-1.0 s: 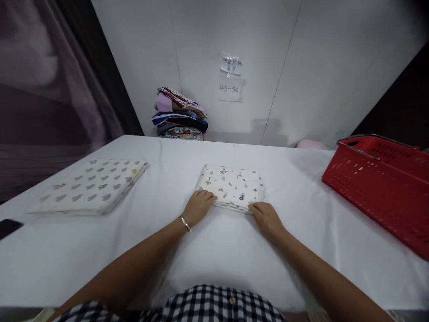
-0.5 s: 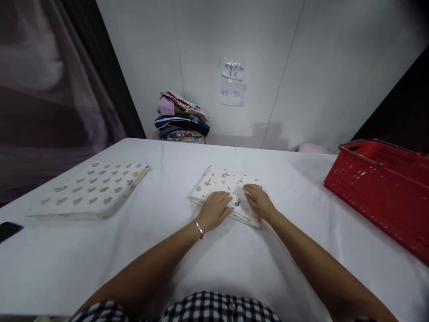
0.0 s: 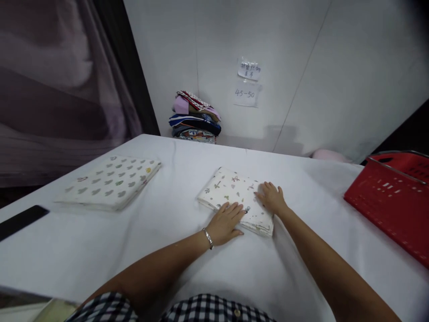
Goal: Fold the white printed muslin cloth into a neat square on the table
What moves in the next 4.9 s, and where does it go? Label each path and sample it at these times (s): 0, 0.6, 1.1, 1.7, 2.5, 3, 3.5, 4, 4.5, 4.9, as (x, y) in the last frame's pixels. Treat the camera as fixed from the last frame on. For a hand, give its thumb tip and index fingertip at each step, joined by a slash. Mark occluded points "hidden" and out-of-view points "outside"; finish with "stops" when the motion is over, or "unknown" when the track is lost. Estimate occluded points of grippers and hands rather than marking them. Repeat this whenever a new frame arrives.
white muslin cloth with small mixed prints: (237, 198) (244, 192) stops
left hand: (243, 233)/(247, 212) (215, 197)/(226, 190) (224, 215)/(222, 215) (224, 218)/(221, 221) (222, 218)/(222, 223) (221, 219)/(222, 223) (224, 220)/(221, 223) stops
right hand: (257, 193)/(259, 185) (268, 203)/(270, 207) (232, 217)/(231, 217) (233, 212)/(232, 218) (230, 214)/(227, 216) (225, 225)/(225, 219) (230, 218)/(228, 218) (227, 223)/(227, 219) (230, 217)/(230, 218) (232, 218)/(229, 217)

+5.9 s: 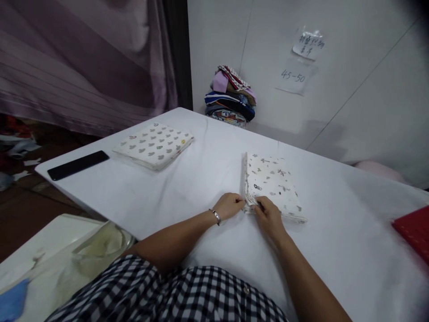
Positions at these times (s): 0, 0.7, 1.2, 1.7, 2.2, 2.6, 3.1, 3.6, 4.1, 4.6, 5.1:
white muslin cloth with small mixed prints: (271, 185) (271, 185) (271, 186) (269, 186) (269, 187) (273, 190) (277, 190) (277, 190) (281, 185) stops
left hand: (243, 202)/(242, 209) (246, 206)/(243, 209) (246, 202)/(244, 206) (248, 203)/(244, 203) (248, 204)/(245, 203) (261, 215)/(257, 216) (249, 197)/(246, 198) (253, 164)/(252, 160) (252, 178)/(251, 173) (261, 190)/(264, 189) (262, 186)/(262, 189)
right hand: (255, 205)/(253, 202) (255, 208)/(250, 201) (255, 207)/(249, 201) (273, 213)/(269, 211) (296, 207)/(299, 200) (296, 205)/(296, 196) (255, 214)/(256, 197) (264, 225)/(257, 208) (299, 219)/(295, 209) (293, 209)/(287, 206) (296, 212)/(289, 208)

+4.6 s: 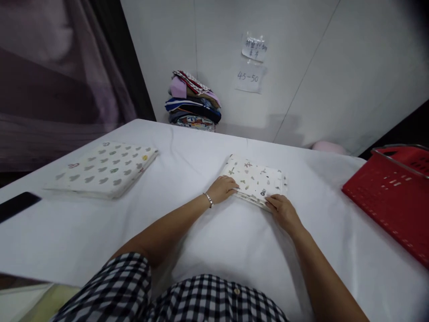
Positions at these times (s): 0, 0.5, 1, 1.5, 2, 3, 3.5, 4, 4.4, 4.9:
left hand: (236, 191)/(239, 189) (237, 187)/(237, 190) (233, 189)/(235, 189) (231, 193)/(234, 188) (232, 200)/(236, 195) (247, 172)/(241, 163) (238, 170)/(234, 164) (227, 191)/(227, 187) (226, 194)/(229, 193) (222, 200)/(228, 192)
right hand: (268, 202)/(263, 200) (270, 204)/(264, 201) (271, 207)/(266, 201) (272, 210)/(267, 202) (291, 210)/(280, 202) (259, 180)/(261, 170) (274, 180)/(274, 175) (261, 201)/(255, 199) (249, 198)/(243, 196) (267, 207)/(260, 196)

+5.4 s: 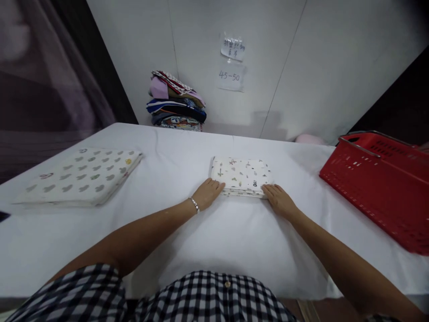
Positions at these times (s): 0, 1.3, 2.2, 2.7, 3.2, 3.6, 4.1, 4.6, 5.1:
white muslin cloth with small mixed prints: (241, 176) (237, 206) (236, 205) (236, 205) (236, 208) (236, 208) (237, 202) (235, 163) (232, 178)
left hand: (213, 192)/(225, 186) (209, 173)/(211, 174) (212, 177)/(210, 177) (212, 175)/(211, 175) (224, 179)/(222, 179) (223, 180)/(225, 174) (217, 172)/(220, 172) (212, 177)/(215, 173) (213, 193)/(214, 187)
right hand: (270, 196)/(260, 189) (262, 177)/(261, 174) (263, 177)/(265, 180) (261, 179)/(259, 175) (254, 184)/(252, 181) (256, 184)/(255, 180) (266, 175)/(261, 168) (264, 179)/(256, 177) (262, 201)/(252, 195)

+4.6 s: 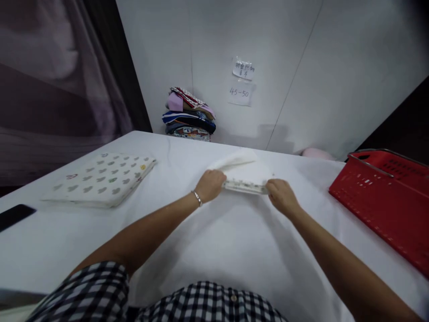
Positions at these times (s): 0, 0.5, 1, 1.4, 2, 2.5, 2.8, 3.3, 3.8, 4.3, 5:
white muslin cloth with small mixed prints: (244, 174) (240, 189) stops
left hand: (221, 187)/(224, 183) (220, 204)/(222, 197) (226, 178)/(219, 177) (249, 202)/(254, 194) (234, 205)/(236, 202) (214, 199)/(217, 196) (212, 198)/(215, 196) (213, 198)/(215, 198) (222, 200)/(225, 198) (222, 197)/(224, 197) (233, 202)/(234, 201)
right hand: (272, 192)/(264, 190) (270, 215)/(259, 208) (259, 214)/(254, 205) (262, 213)/(258, 204) (269, 202)/(264, 200) (271, 206)/(266, 203) (270, 207)/(267, 210) (276, 207)/(274, 213) (273, 210)/(271, 215) (273, 208)/(270, 212) (257, 205)/(254, 208)

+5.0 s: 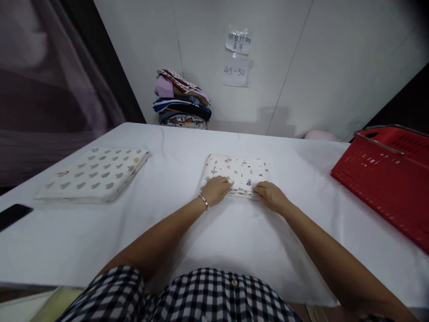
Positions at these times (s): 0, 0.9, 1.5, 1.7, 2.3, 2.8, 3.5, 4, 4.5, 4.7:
left hand: (230, 189)/(231, 189) (229, 188)/(230, 189) (215, 188)/(218, 187) (207, 189)/(210, 187) (201, 190)/(206, 187) (200, 190)/(204, 187) (206, 192)/(216, 188) (209, 194)/(221, 188) (226, 192)/(228, 189) (232, 191)/(232, 190)
right hand: (254, 191)/(252, 195) (255, 193)/(253, 195) (254, 195)/(251, 195) (255, 196)/(251, 195) (256, 197)/(251, 193) (260, 201)/(255, 194) (266, 201)/(257, 192) (267, 201)/(258, 192) (252, 194)/(246, 191) (247, 191)/(243, 191)

